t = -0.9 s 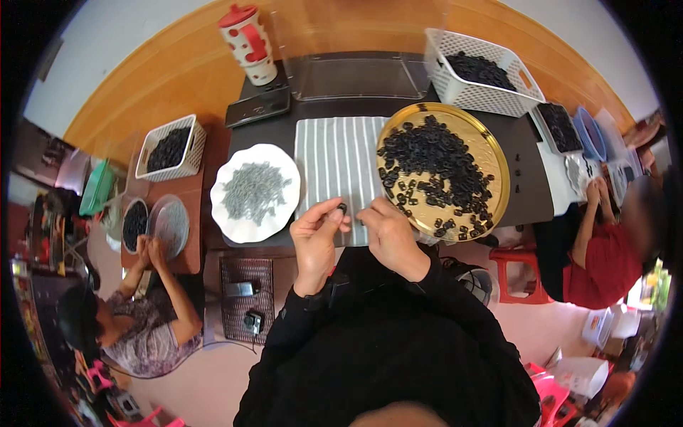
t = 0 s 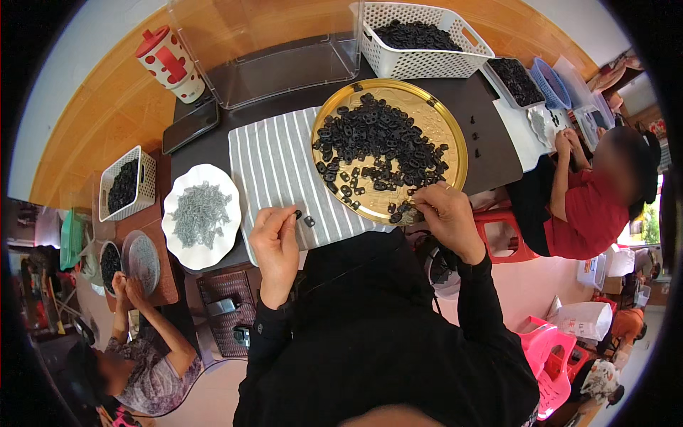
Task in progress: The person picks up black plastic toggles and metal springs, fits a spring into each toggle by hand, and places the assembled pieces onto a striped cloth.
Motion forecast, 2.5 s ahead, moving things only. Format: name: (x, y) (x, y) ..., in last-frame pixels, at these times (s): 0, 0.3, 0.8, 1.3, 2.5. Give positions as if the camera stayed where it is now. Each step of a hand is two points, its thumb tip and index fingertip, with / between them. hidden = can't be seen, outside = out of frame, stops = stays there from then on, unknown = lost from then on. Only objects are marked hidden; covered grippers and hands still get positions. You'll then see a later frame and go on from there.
black plastic toggle: (309, 221) (309, 221) (309, 221) (309, 221) (327, 236)
left hand: (290, 219)/(293, 209) (292, 217)/(295, 207) (286, 221)/(288, 210) (311, 227)/(309, 215) (323, 237)/(326, 222)
right hand: (424, 204)/(422, 201) (418, 205)/(412, 199) (413, 208)/(411, 201) (419, 196)/(415, 192) (341, 228)/(337, 226)

